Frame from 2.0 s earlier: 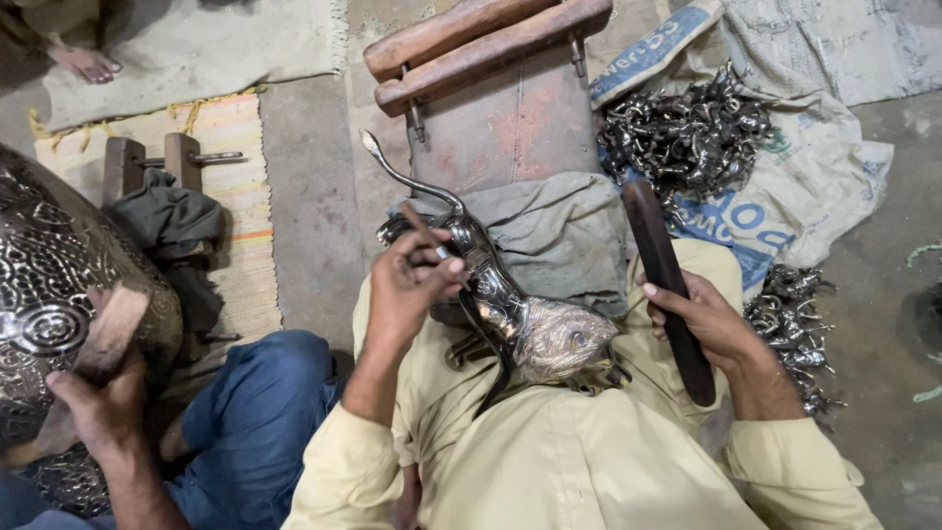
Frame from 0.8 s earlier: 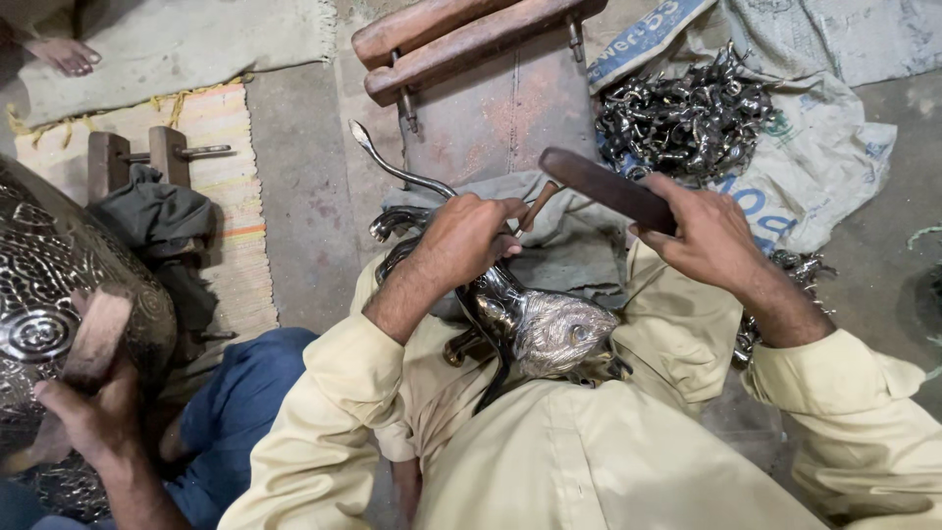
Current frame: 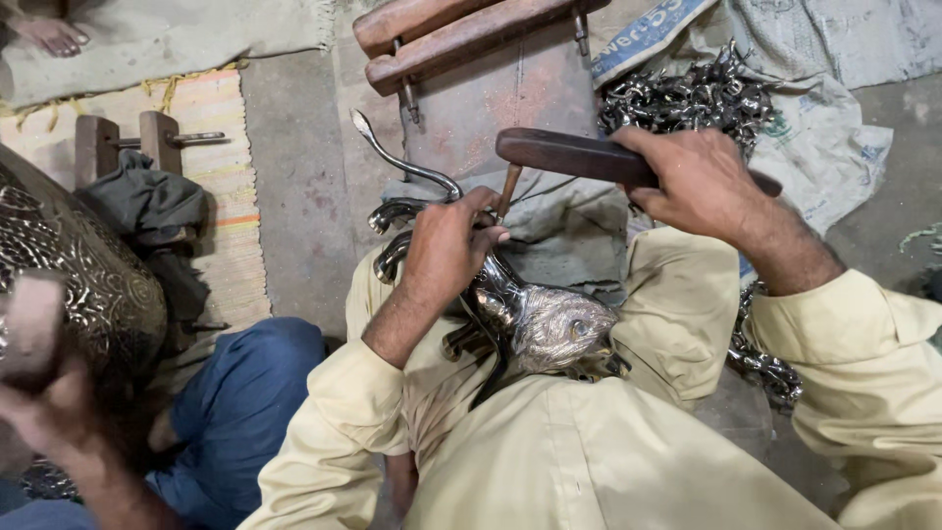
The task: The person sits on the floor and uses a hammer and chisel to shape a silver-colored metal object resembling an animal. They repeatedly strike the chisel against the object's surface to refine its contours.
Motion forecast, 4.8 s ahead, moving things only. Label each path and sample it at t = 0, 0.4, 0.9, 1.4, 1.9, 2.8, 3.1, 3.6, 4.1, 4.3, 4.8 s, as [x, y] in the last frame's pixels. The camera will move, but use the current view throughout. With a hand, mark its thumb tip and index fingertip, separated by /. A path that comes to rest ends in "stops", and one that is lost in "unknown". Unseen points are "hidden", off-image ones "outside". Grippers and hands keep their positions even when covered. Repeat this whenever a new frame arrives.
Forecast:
dark wooden mallet stick: [636, 165] [592, 124] [589, 142] [639, 150] [653, 205] [581, 112] [562, 120] [598, 145] [652, 168] [654, 177] [631, 145]
small rusty chisel: [505, 200] [469, 209] [441, 203] [503, 206] [514, 202] [477, 203] [451, 221] [487, 206] [518, 210] [505, 205] [498, 206]
left hand: [506, 233]/[497, 206] [489, 228]/[467, 223] [473, 224]/[457, 204] [508, 239]/[498, 204] [515, 236]/[511, 202] [493, 229]/[474, 209] [477, 238]/[452, 234] [497, 239]/[480, 205] [516, 246]/[509, 217] [510, 239]/[507, 205] [500, 237]/[491, 204]
right hand: [634, 187]/[622, 140] [594, 144]/[559, 113] [594, 174]/[588, 136] [637, 172]/[620, 128] [657, 231]/[650, 189] [588, 138]/[572, 84] [559, 145]/[520, 110] [601, 173]/[594, 122] [659, 206]/[656, 167] [667, 205]/[659, 166] [641, 171]/[613, 124]

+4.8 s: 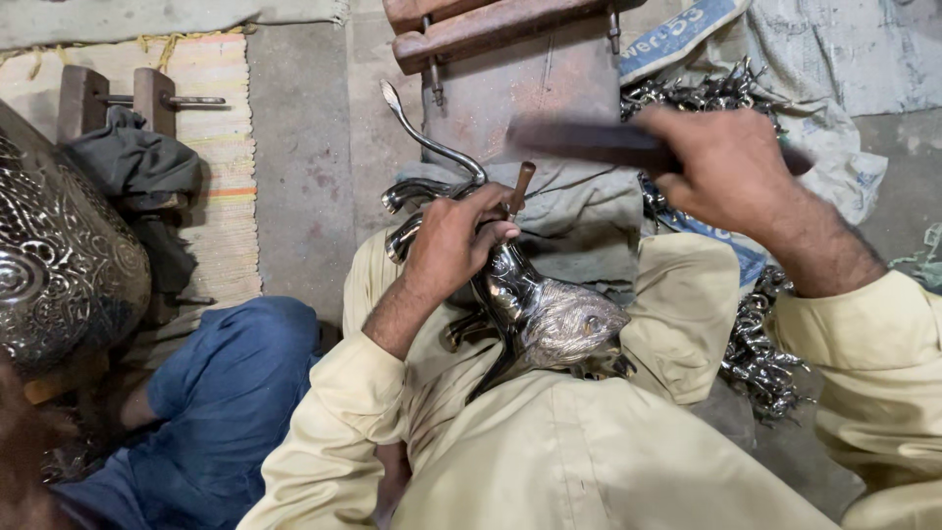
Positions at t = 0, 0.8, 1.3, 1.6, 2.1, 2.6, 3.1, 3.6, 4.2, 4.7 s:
dark wooden mallet stick: [655, 149] [588, 106] [614, 133] [676, 153] [669, 133] [620, 118] [522, 64] [588, 102] [674, 153] [629, 109]
small rusty chisel: [518, 197] [419, 209] [489, 195] [518, 196] [507, 196] [474, 187] [444, 194] [466, 189] [487, 192] [479, 189]
left hand: [517, 229]/[511, 195] [452, 221]/[438, 203] [503, 224]/[481, 185] [519, 233]/[511, 192] [510, 227]/[501, 193] [488, 220]/[475, 192] [471, 215]/[455, 199] [483, 218]/[468, 188] [492, 222]/[482, 188] [484, 223]/[477, 195]
right hand: [661, 176]/[640, 126] [578, 135]/[540, 108] [600, 167]/[604, 114] [671, 181]/[648, 127] [655, 167]/[670, 122] [621, 143]/[589, 104] [533, 99]/[514, 45] [585, 131]/[572, 81] [678, 177]/[644, 132] [635, 136]/[598, 90]

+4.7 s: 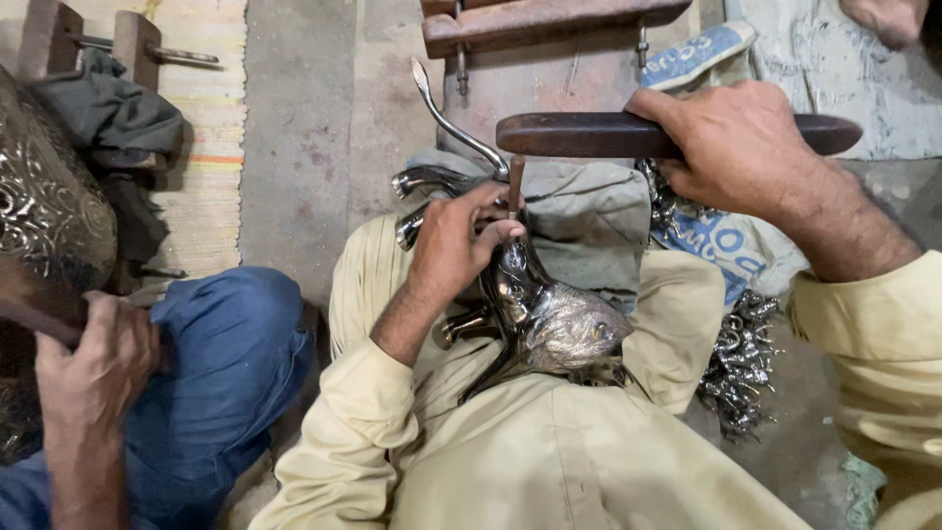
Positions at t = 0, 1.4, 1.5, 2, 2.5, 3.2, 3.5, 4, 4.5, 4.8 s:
dark wooden mallet stick: [677, 135] [623, 93] [683, 121] [663, 113] [566, 71] [573, 60] [597, 67] [659, 136] [620, 99] [550, 51]
small rusty chisel: [515, 191] [499, 194] [521, 192] [498, 188] [459, 197] [448, 202] [483, 195] [520, 194] [479, 192] [448, 202]
left hand: [516, 227]/[512, 197] [509, 226]/[499, 194] [524, 227]/[518, 191] [507, 218]/[504, 191] [489, 217]/[474, 206] [479, 218]/[461, 210] [500, 226]/[490, 203] [513, 231]/[517, 207] [490, 219]/[487, 199] [479, 217]/[460, 210]
right hand: [677, 163]/[649, 111] [631, 122]/[611, 65] [673, 148]/[648, 99] [652, 142]/[663, 95] [571, 96]/[531, 42] [549, 82]/[508, 66] [593, 95]/[565, 42] [666, 170]/[649, 124] [614, 124]/[582, 91] [538, 81]/[494, 51]

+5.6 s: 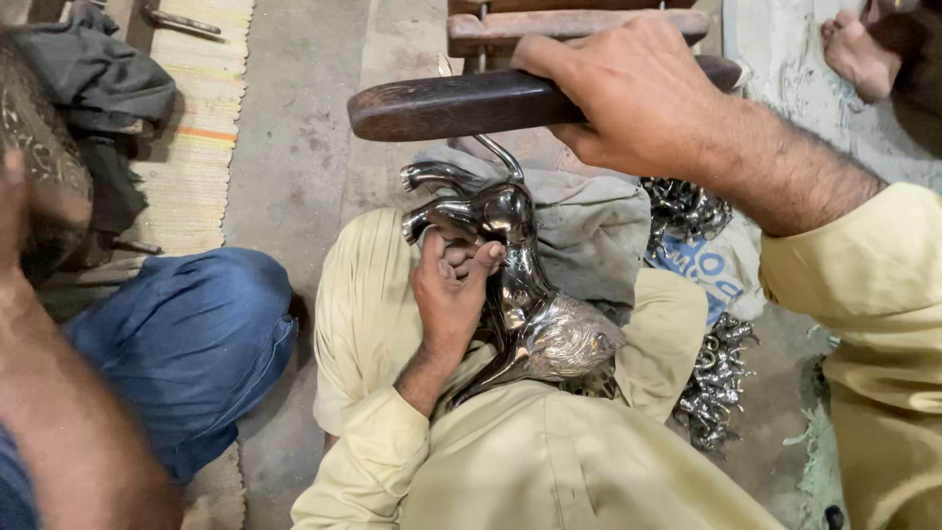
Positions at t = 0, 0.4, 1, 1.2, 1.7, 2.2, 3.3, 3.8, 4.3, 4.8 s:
dark wooden mallet stick: [552, 97] [660, 111] [713, 228] [691, 196] [601, 125] [591, 146] [731, 259] [675, 204] [710, 188] [717, 249]
small rusty chisel: [455, 236] [509, 220] [545, 229] [489, 210] [472, 219] [422, 228] [577, 257] [505, 229] [542, 233] [576, 244]
left hand: [493, 245]/[467, 245] [518, 245]/[513, 224] [535, 256]/[543, 226] [506, 239]/[501, 217] [499, 243]/[482, 233] [461, 240]/[448, 225] [561, 281]/[566, 256] [530, 254]/[514, 244] [549, 265]/[541, 234] [564, 274]/[570, 244]
right hand: [567, 123]/[535, 75] [671, 147]/[635, 107] [714, 251]/[692, 202] [684, 220]/[674, 181] [594, 142]/[557, 117] [594, 167]/[577, 137] [702, 275]/[732, 247] [662, 221]/[669, 184] [702, 207]/[692, 166] [710, 266]/[714, 226]

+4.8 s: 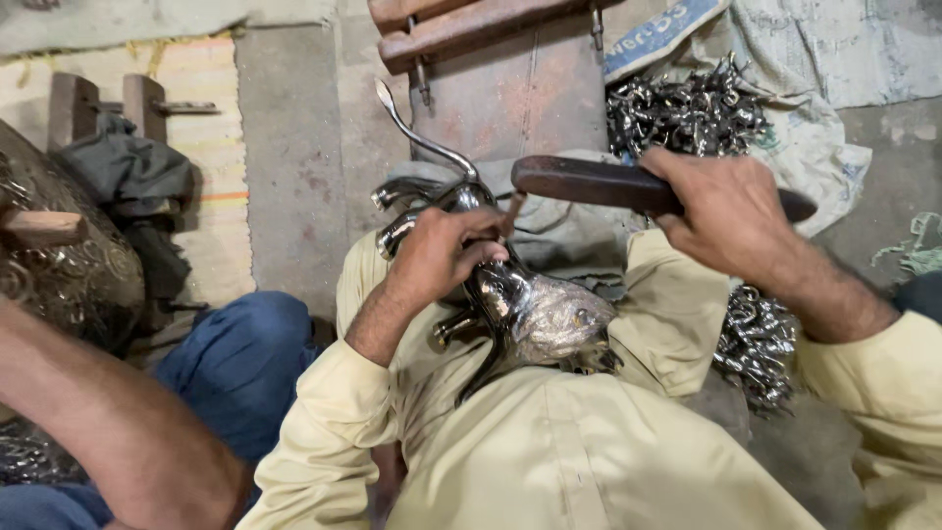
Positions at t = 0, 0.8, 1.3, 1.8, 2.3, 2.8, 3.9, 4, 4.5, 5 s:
dark wooden mallet stick: [662, 191] [664, 240] [684, 231] [578, 143] [650, 149] [679, 206] [668, 217] [642, 203] [609, 123] [669, 199]
small rusty chisel: [509, 219] [530, 228] [507, 206] [453, 221] [488, 214] [533, 227] [474, 205] [464, 217] [474, 218] [532, 226]
left hand: [504, 252]/[503, 221] [517, 257]/[524, 230] [511, 239]/[509, 209] [484, 237]/[462, 231] [504, 246]/[487, 211] [523, 258]/[527, 225] [497, 234]/[484, 211] [493, 239]/[479, 220] [494, 244]/[477, 232] [520, 263]/[528, 230]
right hand: [661, 210]/[652, 167] [649, 259]/[666, 225] [677, 248]/[664, 210] [583, 155]/[575, 117] [650, 173]/[609, 127] [680, 223]/[674, 185] [661, 236]/[642, 192] [641, 226]/[627, 186] [608, 147]/[575, 112] [674, 216]/[658, 172]

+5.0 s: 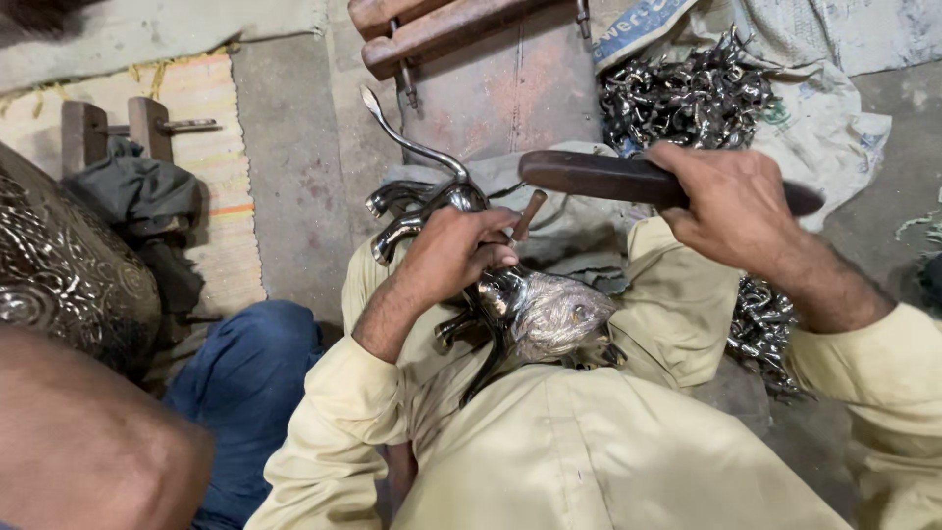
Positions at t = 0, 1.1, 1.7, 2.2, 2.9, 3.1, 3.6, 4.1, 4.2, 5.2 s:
dark wooden mallet stick: [665, 184] [650, 151] [644, 175] [634, 228] [663, 174] [650, 163] [583, 101] [619, 122] [674, 160] [650, 161]
small rusty chisel: [524, 221] [499, 204] [493, 215] [535, 214] [528, 205] [502, 199] [462, 205] [488, 202] [480, 196] [521, 194]
left hand: [513, 259]/[519, 225] [498, 237]/[504, 209] [497, 242]/[494, 215] [522, 246]/[534, 208] [526, 242]/[519, 207] [511, 237]/[499, 201] [489, 226]/[467, 216] [503, 239]/[490, 216] [504, 220]/[489, 198] [522, 231]/[516, 193]
right hand: [672, 201]/[651, 156] [648, 187]/[654, 145] [645, 195]/[628, 148] [617, 259]/[624, 221] [656, 200]/[654, 153] [648, 192]/[625, 140] [582, 122]/[571, 75] [631, 146]/[598, 108] [664, 186]/[629, 149] [649, 186]/[639, 140]

